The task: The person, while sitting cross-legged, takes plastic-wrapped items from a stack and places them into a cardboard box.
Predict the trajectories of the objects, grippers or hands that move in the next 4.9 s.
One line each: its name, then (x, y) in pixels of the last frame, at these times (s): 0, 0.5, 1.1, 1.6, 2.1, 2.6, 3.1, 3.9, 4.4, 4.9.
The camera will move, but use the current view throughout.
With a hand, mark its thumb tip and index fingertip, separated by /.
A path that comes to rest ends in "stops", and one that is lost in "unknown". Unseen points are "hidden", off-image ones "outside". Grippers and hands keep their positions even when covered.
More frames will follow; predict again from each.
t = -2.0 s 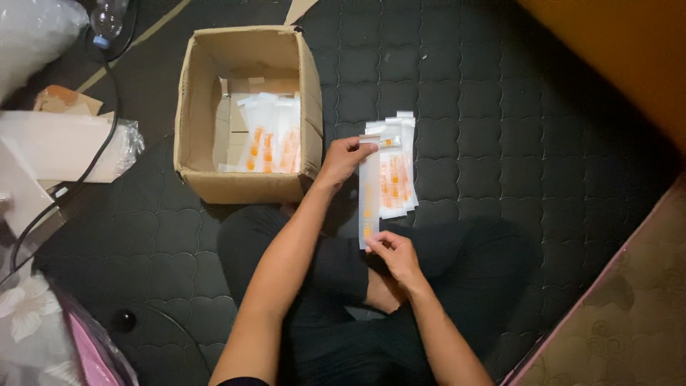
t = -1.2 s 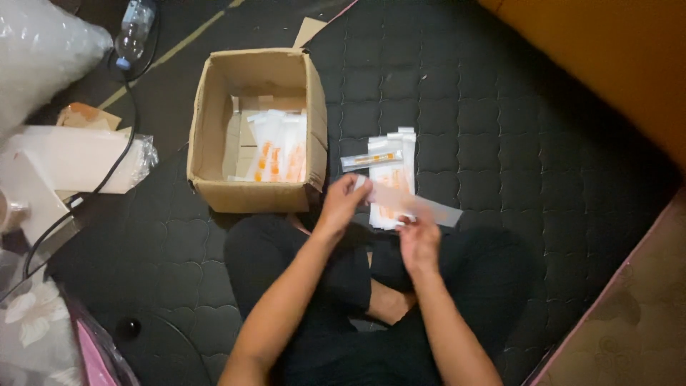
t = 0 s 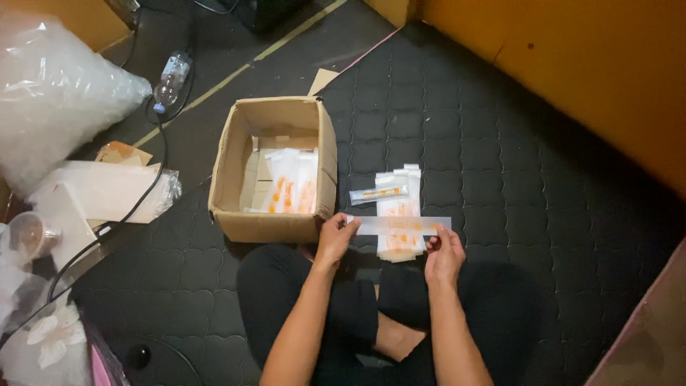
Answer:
translucent plastic sleeve with orange print: (399, 225) (407, 240) (396, 234) (378, 232) (378, 232) (377, 235) (378, 240) (388, 223) (380, 252) (382, 251)
left hand: (359, 221)/(357, 225) (367, 255)/(364, 253) (399, 237)/(396, 220) (375, 181)/(376, 185) (376, 185)/(377, 186) (374, 185)/(374, 188) (377, 188)/(378, 193) (394, 202)/(392, 208) (389, 198)/(386, 199) (393, 200)/(391, 198)
right hand: (439, 226)/(442, 230) (439, 223)/(442, 231) (397, 227)/(401, 229) (383, 270)/(381, 265) (380, 279)/(376, 278) (378, 284)/(373, 277) (380, 285)/(381, 288) (393, 218)/(386, 215) (383, 271)/(372, 269) (385, 286)/(375, 284)

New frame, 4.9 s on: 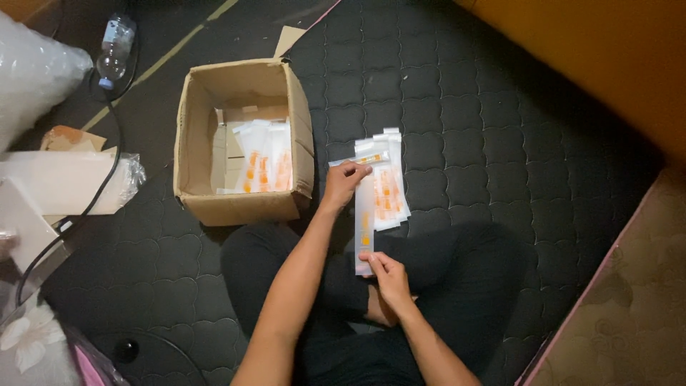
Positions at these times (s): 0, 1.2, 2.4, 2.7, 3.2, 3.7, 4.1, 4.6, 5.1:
translucent plastic sleeve with orange print: (364, 221) (381, 201) (377, 192) (375, 190) (374, 184) stops
translucent plastic sleeve with orange print: hidden hidden hidden hidden hidden (280, 149) (243, 98) (329, 181) (364, 206)
left hand: (372, 168)/(370, 166) (375, 147)/(375, 151) (345, 169)/(346, 162) (345, 163)/(348, 155) (255, 91)/(247, 79) (283, 152)/(281, 148) (249, 109)/(250, 110) (322, 161)/(319, 152) (353, 190)/(335, 180)
right hand: (370, 257)/(359, 255) (385, 199)/(383, 189) (382, 184)/(378, 180) (378, 188)/(377, 178) (417, 170)/(422, 174) (414, 170)/(413, 173) (412, 168)/(413, 171) (378, 194)/(388, 182) (372, 207)/(373, 201)

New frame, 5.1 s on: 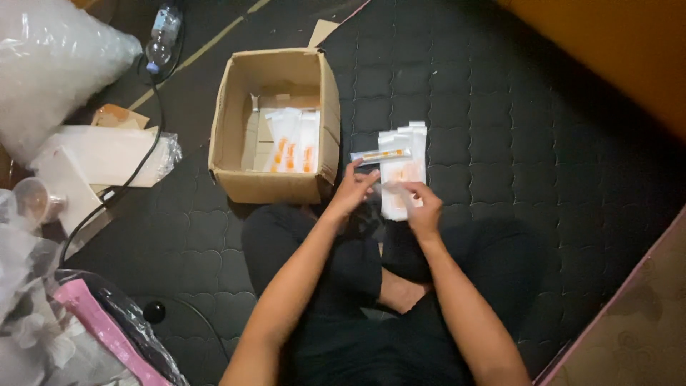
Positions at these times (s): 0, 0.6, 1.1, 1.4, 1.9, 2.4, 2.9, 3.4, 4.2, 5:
translucent plastic sleeve with orange print: (390, 189) (401, 196) (400, 181) (400, 180) (416, 198) (393, 188) (386, 184) (386, 184) (420, 169) (412, 183)
left hand: (380, 172)/(362, 163) (379, 200)/(376, 197) (360, 179)/(360, 182) (358, 180)/(359, 181) (379, 223)/(376, 217) (397, 163)/(396, 164) (383, 135)/(382, 137) (385, 135)/(382, 136) (374, 149)/(374, 148) (364, 185)/(364, 184)
right hand: (398, 190)/(400, 183) (393, 190)/(397, 193) (439, 179)/(440, 187) (438, 179)/(439, 186) (440, 177)/(442, 179) (393, 192)/(396, 194) (380, 216)/(381, 208) (377, 214)/(378, 208) (440, 187)/(442, 190) (433, 181)/(434, 186)

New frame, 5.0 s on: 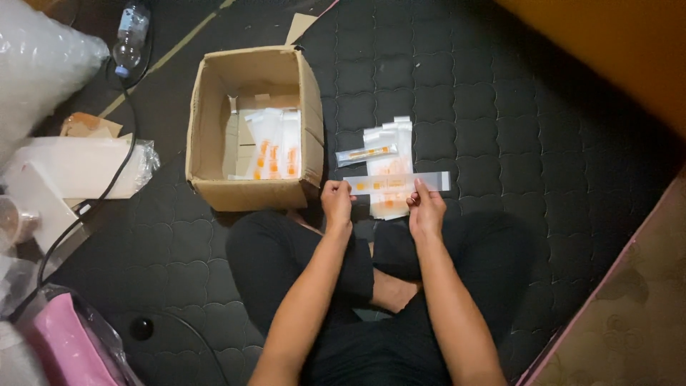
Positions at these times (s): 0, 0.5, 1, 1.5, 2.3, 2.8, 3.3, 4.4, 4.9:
translucent plastic sleeve with orange print: (396, 183) (392, 184) (399, 184) (385, 184) (374, 170) (374, 170) (369, 174) (377, 169) (374, 188)
left hand: (347, 188)/(347, 186) (344, 185)/(344, 184) (360, 192)/(354, 190) (389, 174)/(386, 176) (374, 128)/(374, 129) (373, 130)/(373, 128) (367, 132)/(367, 132) (380, 140)/(379, 142) (380, 135)/(377, 139)
right hand: (417, 180)/(418, 184) (423, 178)/(425, 186) (426, 178)/(429, 183) (377, 193)/(381, 194) (375, 216)/(378, 212) (375, 216)/(376, 212) (371, 218)/(374, 217) (388, 176)/(376, 175) (381, 229)/(369, 229)

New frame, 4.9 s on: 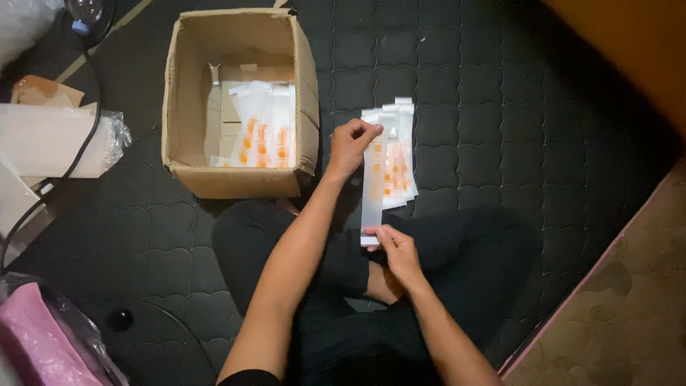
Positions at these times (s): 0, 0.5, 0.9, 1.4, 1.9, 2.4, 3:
translucent plastic sleeve with orange print: (373, 184) (375, 187) (376, 186) (415, 177) (411, 188) (395, 176) (395, 176)
left hand: (382, 127)/(378, 131) (383, 128)/(378, 134) (384, 128)/(379, 133) (359, 164)/(357, 161) (363, 181)/(362, 182) (343, 176)/(343, 176) (341, 176)/(341, 175)
right hand: (379, 228)/(366, 228) (379, 229)/(366, 228) (373, 231)/(368, 231) (451, 198)/(471, 185) (385, 178)/(388, 177) (432, 174)/(433, 179) (431, 175)/(432, 177)

